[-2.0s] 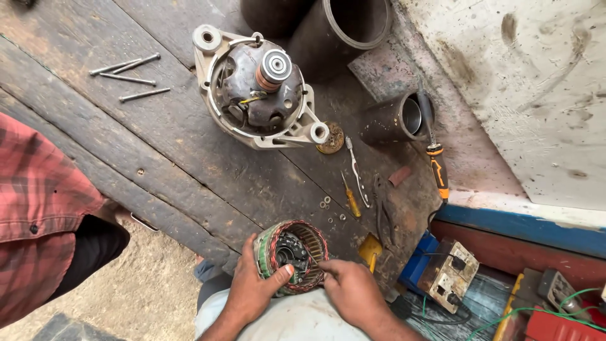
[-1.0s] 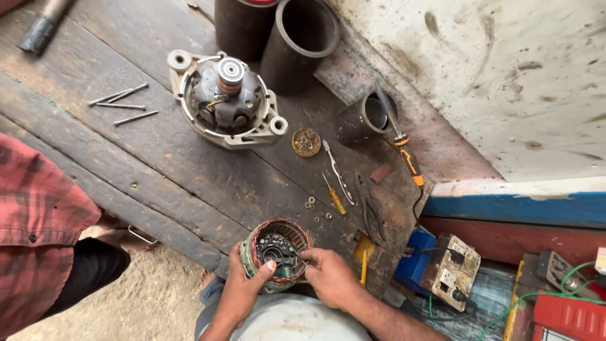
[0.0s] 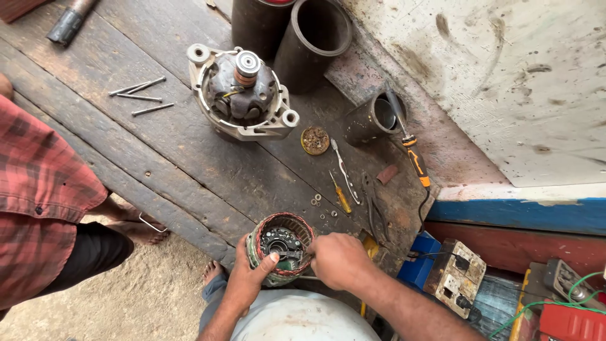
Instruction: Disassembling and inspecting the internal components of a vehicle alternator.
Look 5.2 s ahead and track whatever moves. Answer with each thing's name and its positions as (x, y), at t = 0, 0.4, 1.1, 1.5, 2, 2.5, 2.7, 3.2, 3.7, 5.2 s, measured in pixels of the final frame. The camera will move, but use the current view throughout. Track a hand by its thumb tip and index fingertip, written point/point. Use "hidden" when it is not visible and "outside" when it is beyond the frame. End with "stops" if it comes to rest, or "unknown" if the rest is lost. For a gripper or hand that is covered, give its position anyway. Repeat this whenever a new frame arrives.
alternator rear housing with copper stator: (281, 248) (282, 247) (283, 247) (281, 240) (284, 239) (283, 239) (281, 240) (260, 236) (261, 240) (266, 238)
long thin metal blade: (301, 248) (303, 250) (302, 252) (321, 219) (351, 228) (340, 214) (339, 213) (336, 214) (329, 206) (277, 205)
left hand: (275, 254)/(254, 234) (275, 254)/(255, 233) (276, 253)/(253, 233) (272, 245)/(253, 227) (276, 239)/(257, 223) (277, 236)/(251, 222) (272, 237)/(243, 225) (236, 218)/(244, 217) (241, 230)/(241, 220) (247, 229)/(243, 219)
right hand: (316, 261)/(310, 252) (318, 260)/(310, 250) (317, 262)/(312, 249) (344, 242)/(333, 227) (376, 252)/(361, 236) (368, 239)/(353, 236) (366, 238)/(351, 233) (366, 241)/(351, 236) (341, 232)/(340, 206) (302, 211)/(297, 207)

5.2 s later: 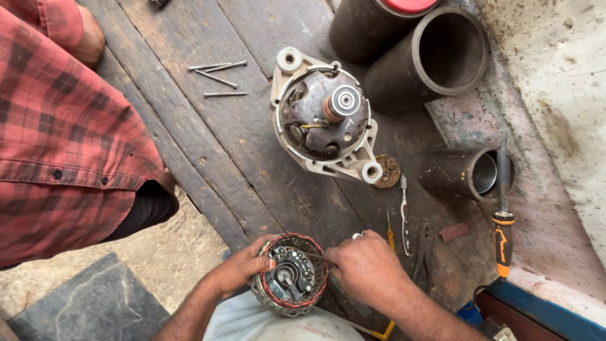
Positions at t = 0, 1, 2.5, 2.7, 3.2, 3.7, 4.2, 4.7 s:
alternator rear housing with copper stator: (290, 274) (290, 270) (276, 277) (276, 277) (287, 278) (289, 276) stops
left hand: (272, 262)/(274, 239) (273, 259)/(276, 238) (255, 261)/(278, 246) (256, 259)/(280, 245) (273, 258)/(283, 242) (274, 260)/(278, 239) (275, 257)/(278, 238) (279, 260)/(280, 237)
right hand: (337, 273)/(333, 264) (339, 262)/(331, 254) (319, 286)/(317, 285) (317, 284)/(311, 276) (341, 296)/(337, 294) (338, 291)/(335, 283) (329, 282)/(318, 264) (334, 274)/(323, 261)

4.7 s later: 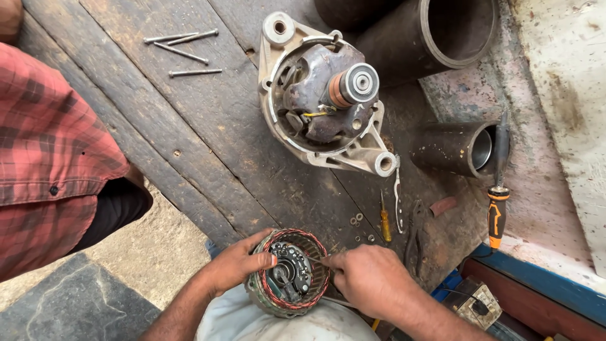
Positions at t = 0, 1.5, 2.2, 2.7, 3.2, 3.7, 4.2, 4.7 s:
alternator rear housing with copper stator: (288, 272) (288, 269) (290, 277) (304, 304) (279, 309) (280, 306) (275, 308) (271, 308)
long thin metal blade: (314, 260) (320, 267) (338, 183) stops
left hand: (276, 261)/(271, 232) (272, 257)/(273, 229) (277, 286)/(265, 234) outside/(277, 266) outside/(237, 281) (273, 340)/(243, 276) outside/(238, 269) (256, 330)/(234, 258)
right hand: (338, 276)/(324, 261) (361, 285)/(339, 259) (345, 241)/(352, 215) (321, 295)/(326, 266) (297, 322)/(300, 263) (309, 308)/(299, 261) (300, 314)/(292, 266) (283, 318)/(303, 266)

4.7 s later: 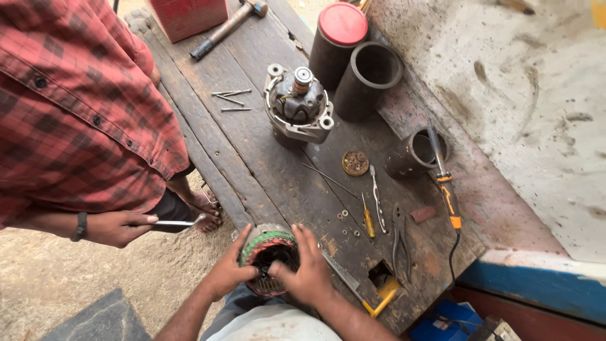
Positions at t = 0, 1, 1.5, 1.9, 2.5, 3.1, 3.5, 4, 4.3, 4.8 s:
alternator rear housing with copper stator: (270, 260) (268, 256) (264, 264) (263, 256) (257, 249) (271, 253) (273, 243) (273, 238) (274, 237) (281, 256)
left hand: (256, 274)/(248, 225) (255, 266)/(265, 219) (247, 273)/(252, 229) (256, 285)/(234, 230) (259, 248)/(239, 209) (262, 242)/(257, 223) (262, 242)/(260, 224) (273, 243)/(269, 227) (272, 241)/(267, 228) (274, 228)/(278, 225)
right hand: (277, 260)/(297, 226) (255, 297)/(270, 241) (273, 266)/(298, 232) (284, 249)/(283, 220) (267, 236)/(265, 213) (280, 250)/(285, 225) (282, 247)/(287, 223) (277, 236)/(279, 216) (279, 233)/(280, 217) (287, 247)/(302, 226)

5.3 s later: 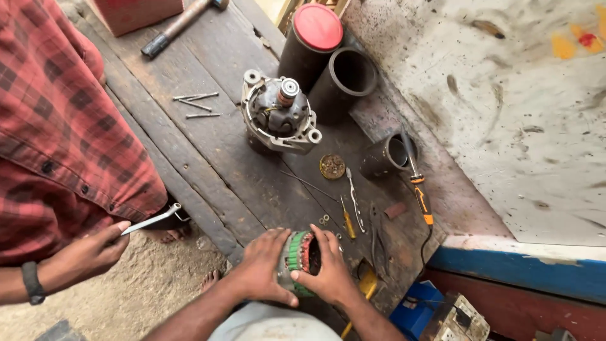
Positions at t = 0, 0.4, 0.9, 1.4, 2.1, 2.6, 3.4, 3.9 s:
alternator rear housing with copper stator: (299, 263) (296, 257) (291, 251) (295, 255) (296, 279) (267, 241) (290, 214) (290, 214)
yellow T-handle socket wrench: hidden hidden hidden hidden hidden hidden (307, 274) (292, 239)
left hand: (290, 297)/(284, 232) (293, 291)/(287, 229) (290, 286)/(288, 227) (288, 288)/(294, 225) (282, 277)/(271, 233) (266, 237)/(253, 216) (266, 205)/(242, 191) (203, 316)/(191, 309)
right hand: (293, 277)/(318, 226) (289, 280)/(309, 229) (284, 280)/(304, 230) (288, 277)/(310, 230) (315, 302)/(307, 272) (303, 230)/(272, 238) (320, 298)/(327, 281) (306, 257)/(304, 254)

